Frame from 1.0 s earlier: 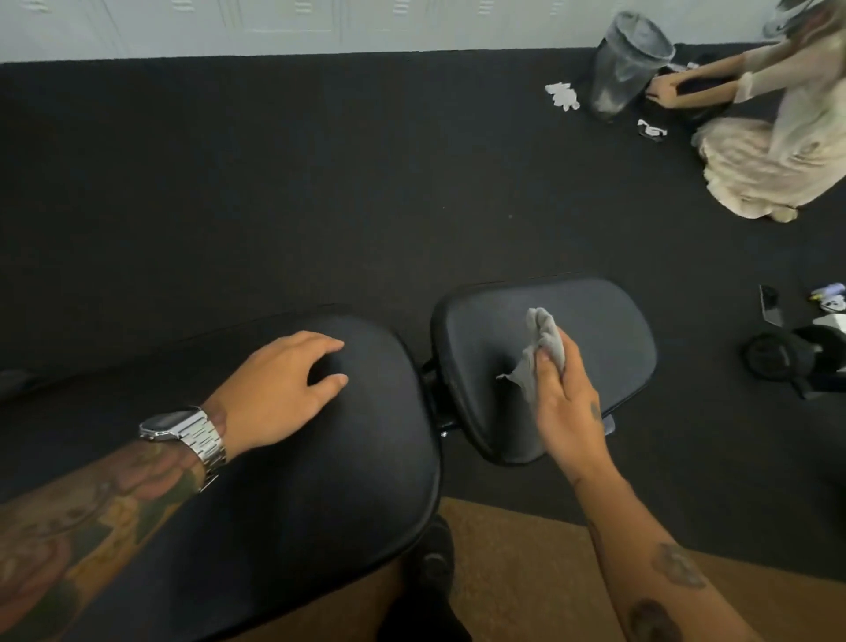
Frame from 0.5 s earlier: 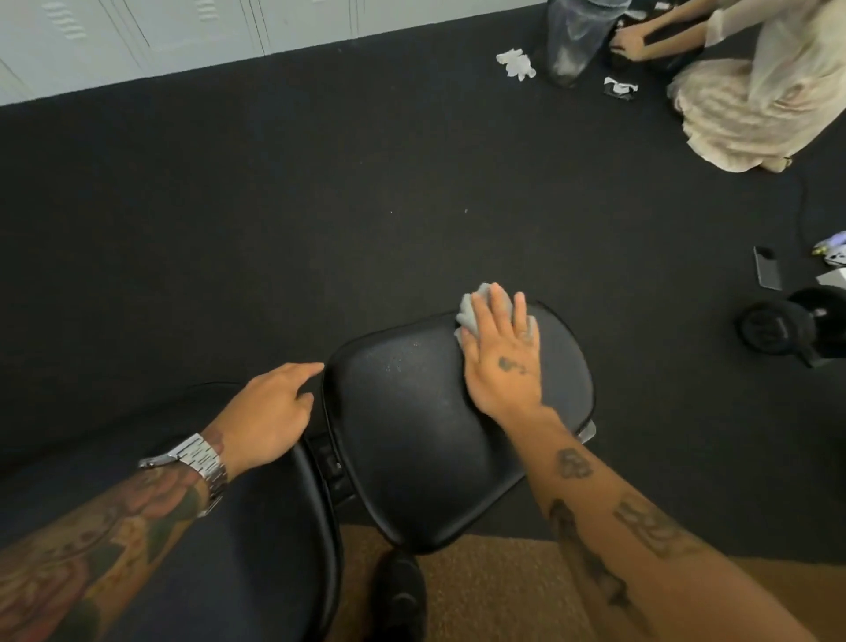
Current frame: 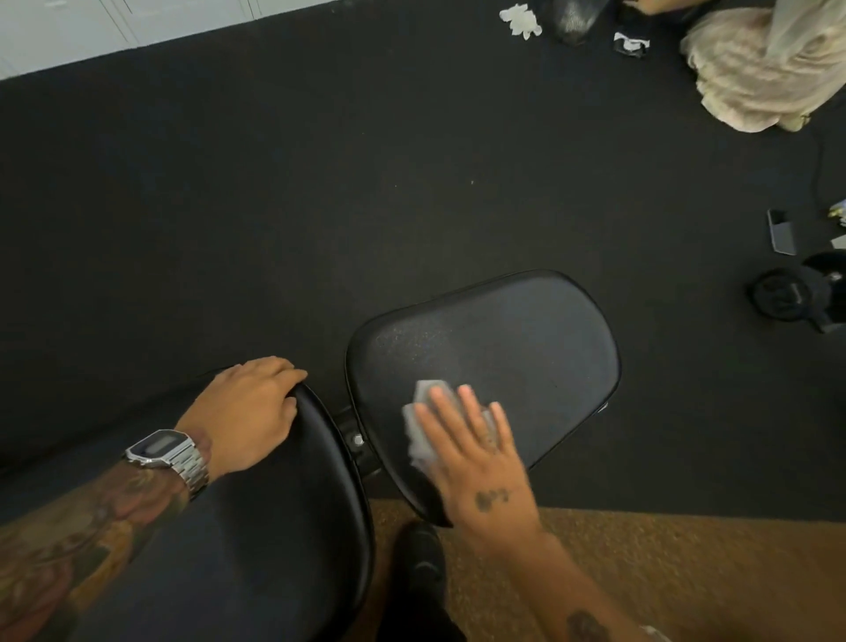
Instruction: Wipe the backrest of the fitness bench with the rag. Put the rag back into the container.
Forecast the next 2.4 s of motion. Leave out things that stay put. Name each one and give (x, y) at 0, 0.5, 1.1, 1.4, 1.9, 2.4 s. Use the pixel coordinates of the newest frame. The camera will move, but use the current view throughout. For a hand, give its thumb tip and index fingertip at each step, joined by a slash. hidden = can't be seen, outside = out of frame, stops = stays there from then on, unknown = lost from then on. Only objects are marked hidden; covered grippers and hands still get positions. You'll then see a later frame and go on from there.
gray rag: (434, 418) (493, 306) (453, 450) (570, 528) (624, 472) (582, 408)
left hand: (294, 395)/(304, 366) (295, 395)/(306, 367) (414, 394)/(429, 393) (572, 497)/(583, 496) (634, 476)/(622, 466) (597, 427)/(594, 419)
right hand: (433, 459)/(427, 406) (473, 325)/(489, 288) (498, 410)/(455, 399) (620, 477)/(569, 470) (640, 473)/(625, 455) (588, 412)/(594, 405)

